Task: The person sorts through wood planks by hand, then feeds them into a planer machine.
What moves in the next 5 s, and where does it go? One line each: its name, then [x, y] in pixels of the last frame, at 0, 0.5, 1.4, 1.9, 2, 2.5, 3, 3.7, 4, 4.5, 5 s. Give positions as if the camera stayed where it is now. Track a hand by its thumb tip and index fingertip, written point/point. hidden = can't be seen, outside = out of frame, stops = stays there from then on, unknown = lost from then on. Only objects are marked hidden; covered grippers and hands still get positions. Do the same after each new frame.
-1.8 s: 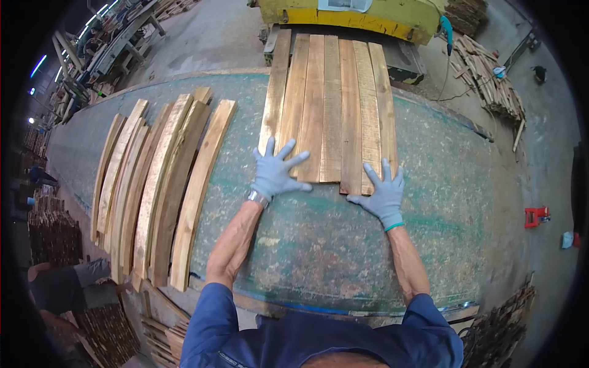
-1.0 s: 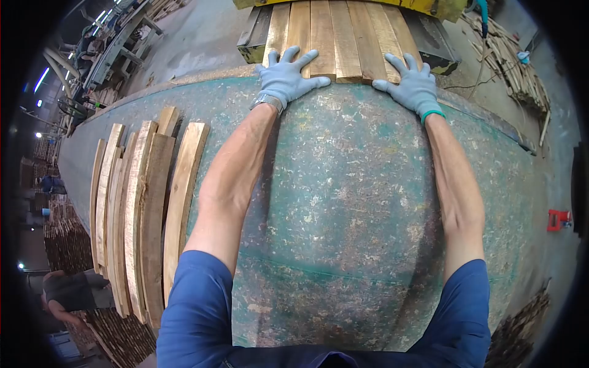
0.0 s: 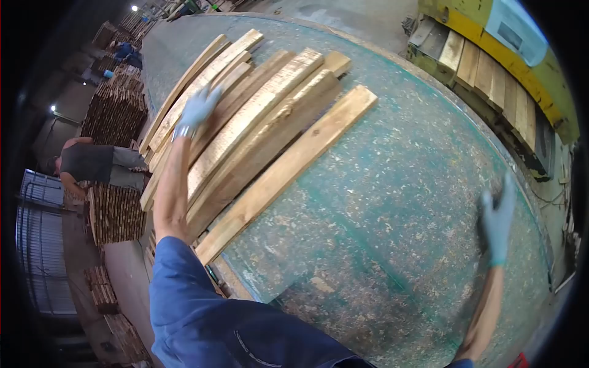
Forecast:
rough grey-brown plank: hidden hidden hidden [328, 322] [328, 322] [343, 307] [376, 332] [411, 316] stops
pale knotty plank: [290, 166] [302, 187] [354, 315] [313, 367] stops
olive-tan plank: hidden hidden [285, 342] outside outside outside outside [325, 296] [291, 322] [318, 291] [337, 281]
tan plank: hidden hidden [189, 358] [189, 358] [189, 358] [189, 358] [217, 348] [251, 302] [266, 275] [281, 292] [281, 292]
reddish plank: hidden hidden hidden [223, 303] [223, 303] [281, 227] [270, 217] [270, 217] [270, 217] [283, 210] [296, 238]
pale rough-sawn plank: [248, 115] [252, 159] [312, 268] [297, 263] [297, 263] [302, 191] [248, 194] [248, 194] [248, 194] [248, 194] [264, 181]
left hand: [220, 90]/[210, 84] [227, 160]/[210, 140] [293, 239]/[287, 200] [267, 189]/[261, 162] [295, 272]/[295, 223] [268, 228]/[274, 199] [269, 302]/[271, 269] [285, 272]/[284, 242] [300, 260]/[297, 231] [265, 245]/[263, 223] [244, 250]/[242, 229]
right hand: [489, 191]/[508, 171] [216, 267]/[239, 237] [258, 314]/[298, 309] outside outside/[369, 351] [284, 328]/[316, 323] [321, 360]/[364, 355] [321, 283]/[350, 274] [271, 323]/[292, 321] [266, 317]/[284, 314] [371, 363]/outside

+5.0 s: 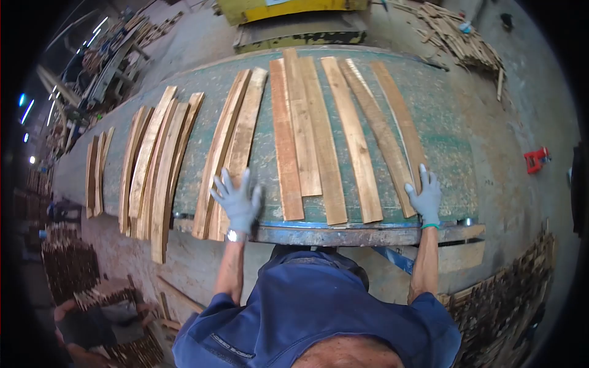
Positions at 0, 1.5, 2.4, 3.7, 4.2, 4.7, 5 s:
brown plank: [407, 129] [312, 82] [298, 30] [288, 22] [267, 11] hidden hidden
rough grey-brown plank: [384, 135] [310, 99] [299, 43] [285, 24] [259, 14] hidden hidden
pale knotty plank: [354, 138] [287, 98] [284, 42] [283, 28] [250, 17] hidden hidden
olive-tan plank: [325, 143] [276, 108] [274, 46] [273, 31] [242, 20] hidden hidden
tan plank: [302, 124] [257, 94] [262, 45] [264, 31] [234, 22] hidden hidden
reddish plank: [284, 140] [242, 94] [250, 44] [252, 32] [225, 25] hidden hidden
pale rough-sawn plank: [243, 138] [209, 131] [209, 131] [209, 131] [209, 131] [213, 123] [222, 133]
olive-tan plank: hidden [169, 158] [169, 158] [169, 158] [169, 158] [170, 171] [188, 166]
left hand: [262, 186]/[250, 167] [276, 188]/[268, 152] [281, 102]/[276, 80] [282, 46]/[274, 31] [163, 172]/[155, 170] [175, 177]/[165, 169] [194, 172]/[182, 163]
right hand: [407, 186]/[424, 165] [302, 188]/[323, 156] [303, 97]/[313, 73] [302, 43]/[312, 30] [203, 168]/[209, 143] [190, 202]/[200, 172] [206, 185]/[218, 166]

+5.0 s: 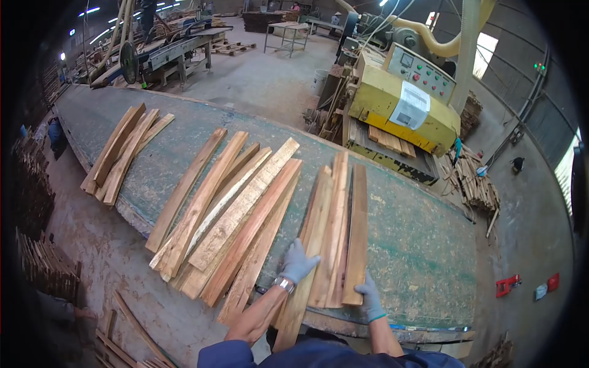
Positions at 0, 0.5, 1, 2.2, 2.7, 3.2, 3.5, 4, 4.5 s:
pale rough-sawn plank: [357, 235] [387, 233] [394, 245] [409, 245] [413, 243] [417, 211] [415, 175] hidden hidden
olive-tan plank: [308, 248] [334, 241] [304, 230] [342, 241] [363, 228] [375, 194] [382, 166] [375, 149] [374, 144]
orange plank with pale edge: hidden [387, 254] [387, 254] [412, 251] [405, 237] [421, 199] [423, 171] [402, 152] [396, 150]
pinkish plank: hidden [369, 249] [359, 231] [375, 238] [388, 238] [394, 208] [400, 174] [394, 156] [391, 151]
brown plank: hidden hidden [368, 234] [389, 244] [399, 243] [405, 213] [408, 175] [401, 157] [397, 152]
left hand: [318, 259]/[297, 240] [345, 226]/[331, 205] [319, 224]/[309, 205] [363, 239]/[351, 220] [361, 317]/[364, 287] [373, 266]/[377, 245] [389, 216]/[389, 198] [392, 183]/[386, 169] [391, 172]/[386, 159]
right hand: [352, 283]/[354, 266] [387, 287]/[400, 279] [341, 280]/[371, 251] [397, 276]/[404, 267] [372, 310]/[392, 289] [382, 268]/[400, 249] [400, 220]/[409, 205] [400, 186]/[406, 175] [398, 175]/[403, 166]

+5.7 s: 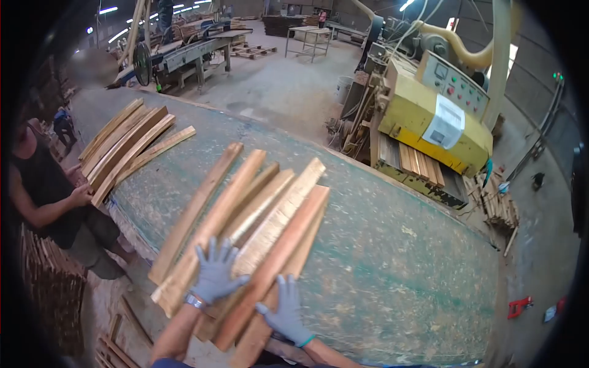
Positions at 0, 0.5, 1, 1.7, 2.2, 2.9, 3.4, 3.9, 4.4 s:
light orange plank: [260, 210] [240, 205] [234, 221] [384, 277] [421, 289] [424, 295] [424, 295] [424, 295] [403, 266]
light tan plank: [293, 271] [326, 262] [324, 247] [353, 276] [353, 276] [353, 276] [393, 272] [395, 290] [395, 290]
reddish plank: [276, 262] [316, 252] [311, 231] [335, 259] [335, 259] [362, 260] [374, 262] [376, 272] [376, 272]
pale rough-sawn plank: [276, 221] [284, 232] [281, 219] [287, 260] [332, 274] stops
dark brown plank: hidden hidden hidden [285, 257] [291, 271] [291, 271] [291, 271] [291, 271] [328, 273]
pale yellow plank: hidden hidden hidden [276, 220] [288, 266] [272, 249] [267, 237] [251, 249] [308, 240]
left hand: [249, 278]/[233, 248] [239, 261]/[236, 243] [245, 237]/[236, 220] [284, 256]/[256, 246] [289, 257]/[266, 246] [313, 277]/[308, 254] [268, 275]/[254, 248] [236, 255]/[225, 234] [310, 253]/[292, 233]
right hand: [257, 304]/[280, 277] [254, 273]/[277, 251] [248, 234]/[281, 219] [393, 293]/[381, 274] [416, 297]/[431, 290] [348, 320]/[365, 302] [362, 304]/[382, 293] [370, 310]/[389, 296] [390, 302]/[409, 293]

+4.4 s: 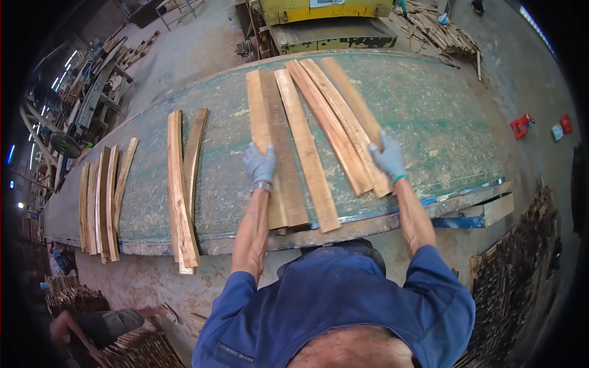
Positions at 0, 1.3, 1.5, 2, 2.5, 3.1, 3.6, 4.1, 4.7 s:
light orange plank: [361, 110] [391, 59] [378, 41] [360, 32] [353, 29] [346, 25] hidden hidden hidden
light tan plank: [350, 127] [390, 58] [376, 39] [354, 33] [346, 31] [339, 26] hidden hidden hidden
reddish plank: [329, 127] [377, 63] [364, 42] [346, 35] [337, 32] [329, 27] hidden hidden hidden
pale rough-sawn plank: [306, 149] [358, 74] [348, 48] [335, 38] [328, 35] [321, 28] hidden hidden hidden
dark brown plank: [283, 147] [359, 61] [346, 39] [326, 33] [316, 30] [310, 28] hidden hidden hidden
pale yellow plank: [262, 138] [338, 63] [327, 43] [312, 34] [304, 31] [300, 31] hidden hidden hidden
dark tan plank: [192, 161] [192, 161] [192, 161] [192, 161] [192, 161] [192, 161] [213, 165] [215, 178] [234, 151]
grey-brown plank: [176, 190] [176, 190] [176, 190] [176, 190] [176, 190] [176, 190] [176, 190] [176, 190] [224, 160]
light orange knotty plank: [178, 189] [178, 189] [178, 189] [178, 189] [178, 189] [176, 161] [195, 163] [151, 186] [200, 157]
left hand: [271, 146]/[248, 143] [377, 137]/[366, 113] [360, 95]/[349, 75] [339, 62]/[328, 46] [331, 52]/[320, 39] [199, 153]/[168, 153] [209, 173]/[189, 172] [165, 202]/[147, 198] [212, 164]/[204, 156]
right hand: [369, 146]/[383, 131] [388, 126]/[397, 100] [374, 88]/[379, 70] [352, 56]/[358, 43] [344, 48]/[350, 37] [367, 85]/[366, 68] [237, 210]/[231, 188] [208, 206]/[219, 179] [235, 179]/[235, 165]

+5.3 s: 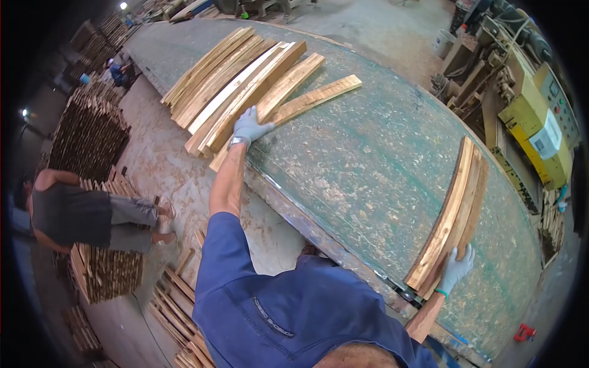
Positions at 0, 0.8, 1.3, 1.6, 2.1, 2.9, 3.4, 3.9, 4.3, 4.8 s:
dark tan plank: [472, 216] [466, 237] [466, 237] [466, 237] [466, 237] [469, 228] [484, 252] [497, 274] [497, 274] [505, 263]
grey-brown plank: [460, 216] [457, 225] [457, 225] [457, 225] [457, 225] [459, 222] [473, 248] [494, 267] [494, 267] [498, 258]
light orange knotty plank: [447, 212] [447, 212] [447, 212] [447, 212] [447, 212] [447, 212] [475, 245] [498, 268] [501, 261] [505, 247]
rough brown plank: [299, 106] [418, 197] [422, 216] [424, 199] [419, 215] [419, 215] [454, 247] [484, 276] [495, 255] [497, 241]
pale knotty plank: [274, 99] [381, 164] [374, 160] [374, 160] [394, 169] [414, 191] [453, 228] [484, 257] [485, 243] [489, 230]
dark brown plank: [258, 92] [258, 92] [258, 92] [266, 104] [345, 145] [360, 168] [445, 227] [476, 254] [476, 242] [480, 221]
light tan plank: hidden hidden hidden [260, 98] [329, 130] [351, 146] [442, 211] [483, 231] [483, 228] [486, 212]
left hand: [272, 126]/[253, 104] [395, 173]/[375, 155] [252, 111]/[231, 89] [265, 123]/[252, 121] [334, 180]/[333, 149] [349, 162]/[349, 140] [427, 208]/[429, 190] [464, 276]/[472, 246] [436, 307]/[454, 288] [445, 299]/[459, 271]
right hand: [454, 250]/[468, 245] [411, 224]/[437, 222] [412, 239]/[424, 229] [391, 223]/[415, 215] [355, 208]/[378, 196] [444, 261]/[459, 265] [450, 292]/[467, 284] [461, 322]/[478, 311] [452, 300]/[468, 290] [472, 313]/[492, 310]

